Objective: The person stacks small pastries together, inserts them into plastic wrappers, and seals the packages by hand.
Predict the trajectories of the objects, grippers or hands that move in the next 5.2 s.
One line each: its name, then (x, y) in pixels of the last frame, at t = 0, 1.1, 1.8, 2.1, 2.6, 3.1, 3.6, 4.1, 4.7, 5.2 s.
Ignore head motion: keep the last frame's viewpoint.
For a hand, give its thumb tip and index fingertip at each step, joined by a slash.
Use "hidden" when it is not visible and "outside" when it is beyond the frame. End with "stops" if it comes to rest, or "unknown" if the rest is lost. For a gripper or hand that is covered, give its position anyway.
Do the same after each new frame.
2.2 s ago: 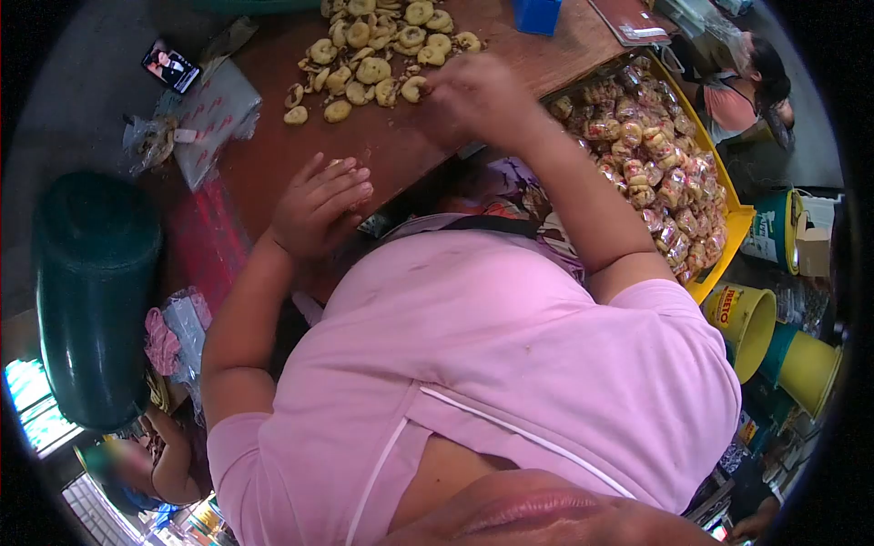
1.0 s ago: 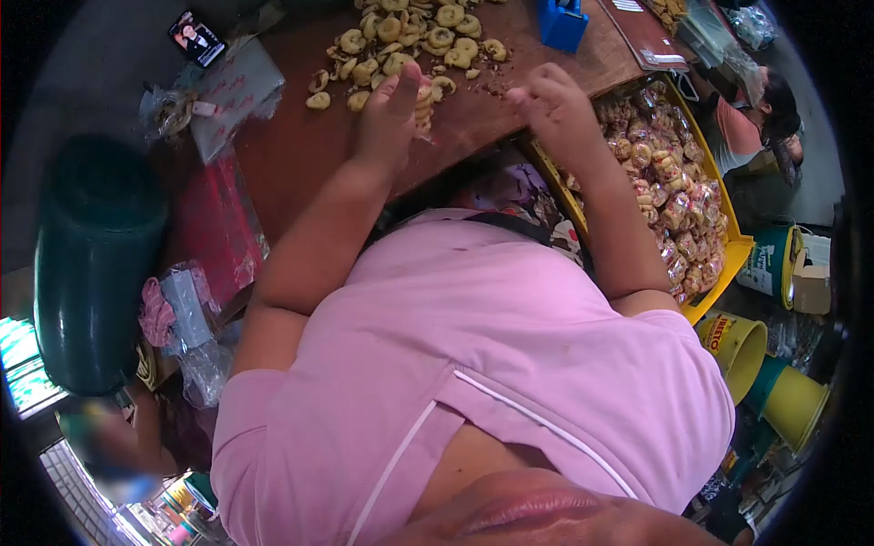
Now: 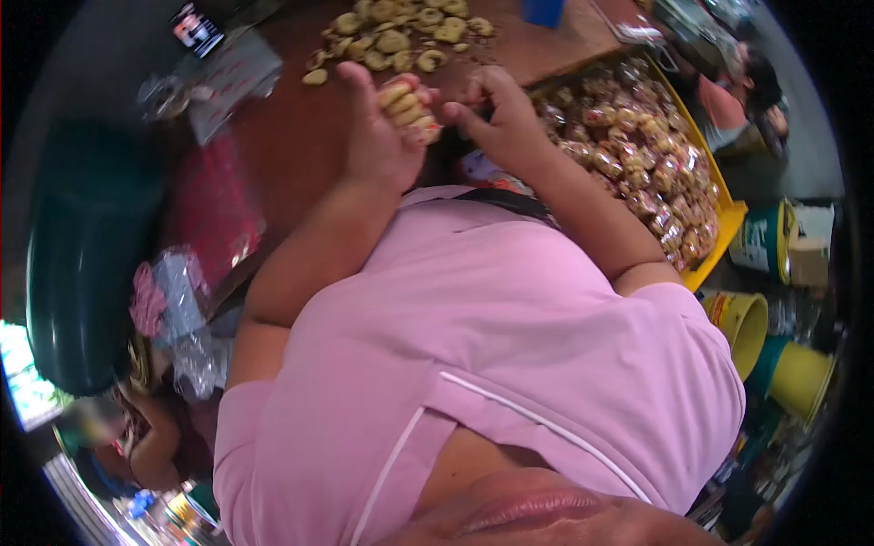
left hand: (329, 70)/(408, 85) (268, 67)/(276, 68) (270, 63)/(278, 63) (260, 67)/(268, 68) (253, 73)/(279, 68) (248, 84)/(266, 74) (256, 77)/(277, 70) (266, 74)/(286, 68) (260, 61)/(289, 56) (256, 63)/(300, 61)
right hand: (443, 117)/(470, 101) (619, 61)/(626, 55) (371, 16)/(358, 3) (368, 23)/(358, 12) (298, 59)/(297, 45) (303, 61)/(300, 50) (308, 74)/(297, 63) (295, 87)/(288, 76) (297, 100)/(279, 66) (328, 45)/(312, 27)

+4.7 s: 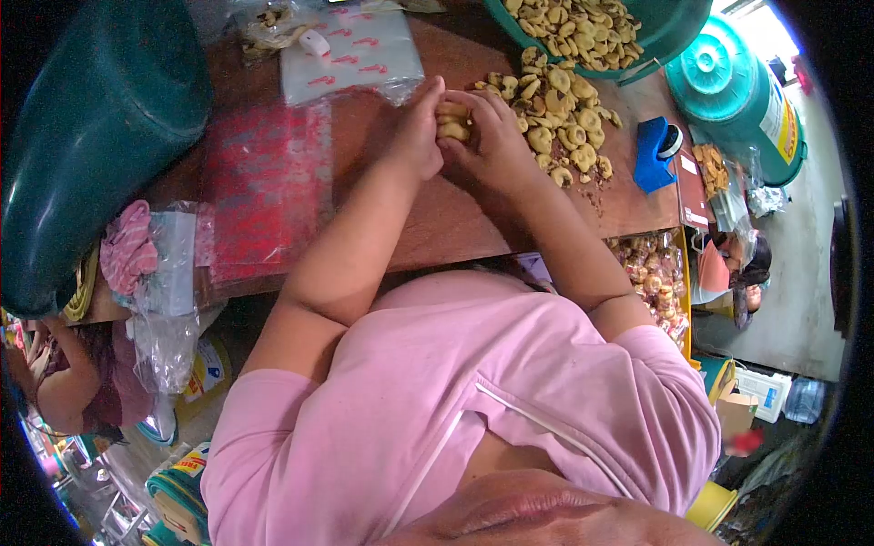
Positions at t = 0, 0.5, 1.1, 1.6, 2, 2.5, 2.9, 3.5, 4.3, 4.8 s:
stack of small round pastries: (453, 121) (449, 124) (469, 137) (444, 116) (444, 116) (470, 130) (473, 126) (474, 129) (464, 147) (531, 182)
left hand: (435, 74)/(465, 92) (425, 70)/(465, 101) (456, 83)/(486, 120) (420, 69)/(460, 94) (417, 69)/(458, 93) (456, 78)/(482, 106) (460, 82)/(483, 100) (460, 83)/(481, 99) (455, 88)/(498, 120) (477, 108)/(483, 113)
right hand: (445, 144)/(452, 96) (498, 106)/(496, 77) (483, 113)/(485, 98) (527, 92)/(516, 73) (489, 97)/(489, 79) (501, 111)/(504, 94) (493, 124)/(488, 103) (477, 138)/(481, 99) (447, 175)/(477, 98) (515, 191)/(551, 136)

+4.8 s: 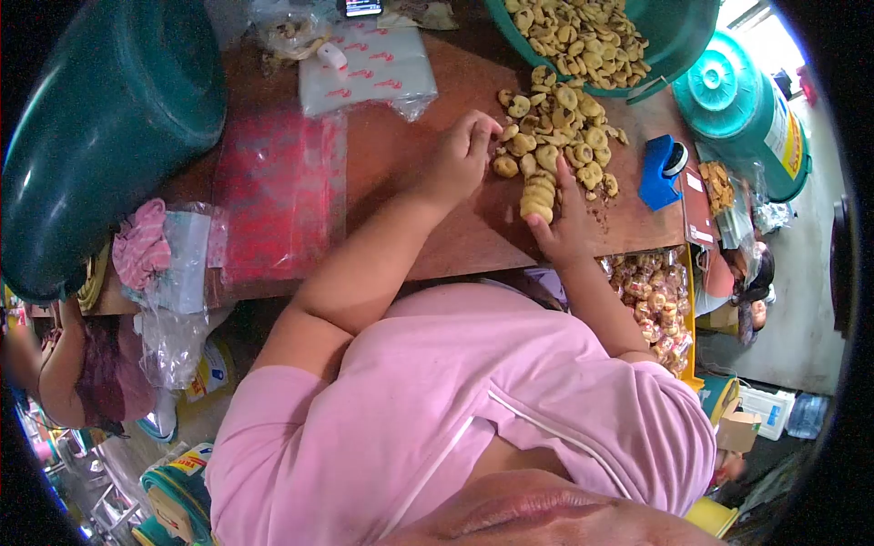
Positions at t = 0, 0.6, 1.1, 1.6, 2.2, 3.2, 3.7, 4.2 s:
left hand: (487, 126)/(493, 130) (313, 170)/(299, 145) (277, 209)/(264, 214) (279, 220)/(266, 221) stops
right hand: (522, 207)/(558, 154) (523, 210)/(549, 166) (535, 209)/(554, 172) (538, 210)/(558, 173) (532, 203)/(549, 167) stops

